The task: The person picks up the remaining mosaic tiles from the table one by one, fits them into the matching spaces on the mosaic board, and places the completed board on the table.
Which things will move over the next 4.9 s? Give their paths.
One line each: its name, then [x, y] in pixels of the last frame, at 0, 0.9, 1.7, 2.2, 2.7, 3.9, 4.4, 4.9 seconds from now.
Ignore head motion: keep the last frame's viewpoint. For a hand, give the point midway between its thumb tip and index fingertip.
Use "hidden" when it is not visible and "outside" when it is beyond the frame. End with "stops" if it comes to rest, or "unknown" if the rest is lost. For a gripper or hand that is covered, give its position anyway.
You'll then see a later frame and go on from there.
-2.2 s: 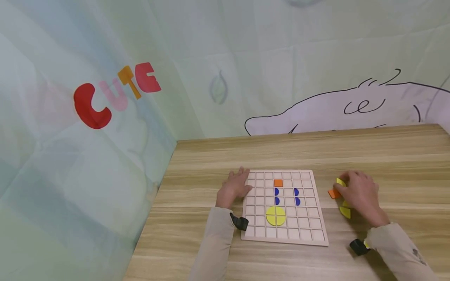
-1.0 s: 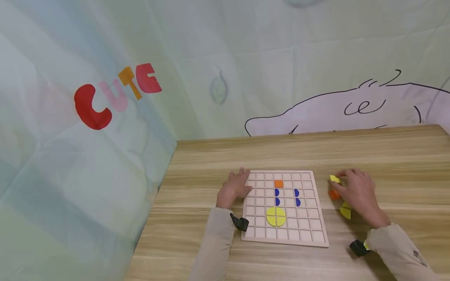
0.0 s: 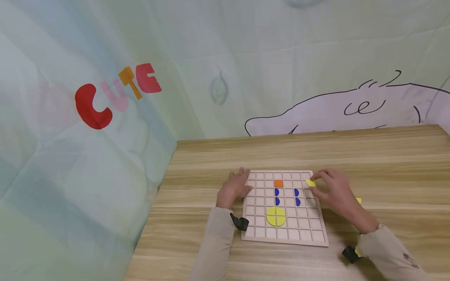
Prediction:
yellow quarter-circle tile: [311, 183] [295, 198] [291, 212] stops
right hand: [301, 184] [286, 199] [281, 211] [281, 212] [282, 213] [300, 199] [323, 196] [334, 209]

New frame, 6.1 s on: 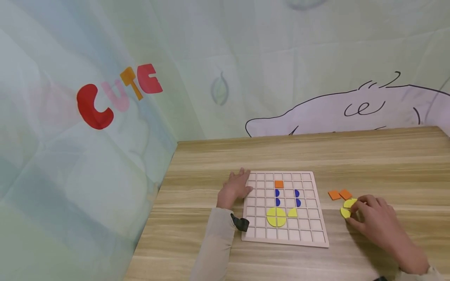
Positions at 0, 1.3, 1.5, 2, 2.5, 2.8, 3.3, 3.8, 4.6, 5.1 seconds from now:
yellow quarter-circle tile: [345, 212] [298, 217] [295, 219] stops
right hand: [338, 217] [292, 219] [289, 221] [285, 223] [287, 222] [286, 222] [283, 221] [283, 219] [309, 206] [346, 204]

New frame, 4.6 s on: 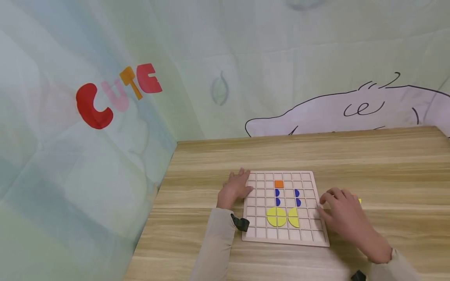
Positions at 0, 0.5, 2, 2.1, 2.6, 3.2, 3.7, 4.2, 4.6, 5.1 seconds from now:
yellow quarter-circle tile: [360, 201] [356, 202] [353, 196] [350, 196] [333, 195] [317, 203] [309, 210] [305, 213] stops
right hand: [309, 206] [346, 203] [344, 198] [341, 197] [325, 197] [308, 202] [299, 211] [295, 214] stops

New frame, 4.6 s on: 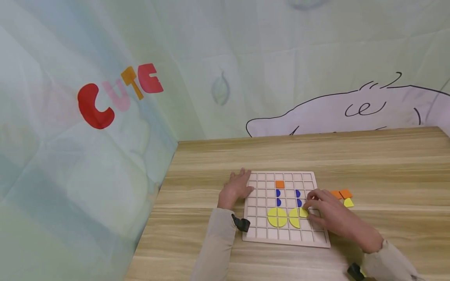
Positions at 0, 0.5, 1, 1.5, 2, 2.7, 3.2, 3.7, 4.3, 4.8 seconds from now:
yellow quarter-circle tile: [349, 203] [349, 203] [349, 202] [349, 201] [347, 200] [346, 202] [338, 203] [324, 207] [314, 214] [310, 217]
right hand: [295, 212] [295, 213] [317, 200] [341, 206] [339, 205] [339, 206] [330, 204] [316, 208] [307, 214] [304, 217]

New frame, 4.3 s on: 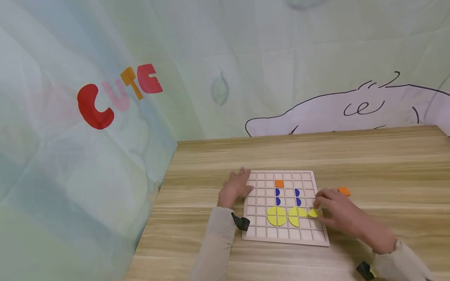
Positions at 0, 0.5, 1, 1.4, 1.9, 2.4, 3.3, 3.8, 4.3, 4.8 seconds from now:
yellow quarter-circle tile: [313, 213] [310, 216] [307, 219] [306, 221] stops
right hand: [306, 213] [303, 216] [299, 219] [297, 219] [296, 221] [296, 221] [299, 220] [304, 211] [310, 202] [318, 196]

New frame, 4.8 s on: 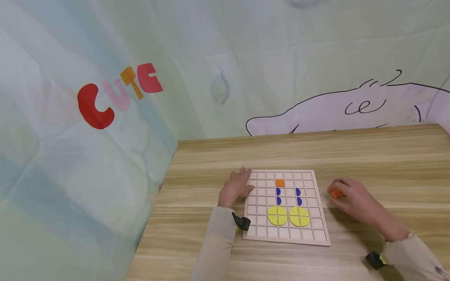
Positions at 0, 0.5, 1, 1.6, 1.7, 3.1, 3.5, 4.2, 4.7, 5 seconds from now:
orange square tile: [335, 193] [335, 193] [335, 193] [334, 193] [335, 193] [333, 189] [333, 187] [331, 183] [328, 182] [325, 182]
right hand: [319, 196] [324, 194] [325, 193] [326, 195] [326, 195] [325, 191] [325, 189] [322, 186] [319, 185] [316, 184]

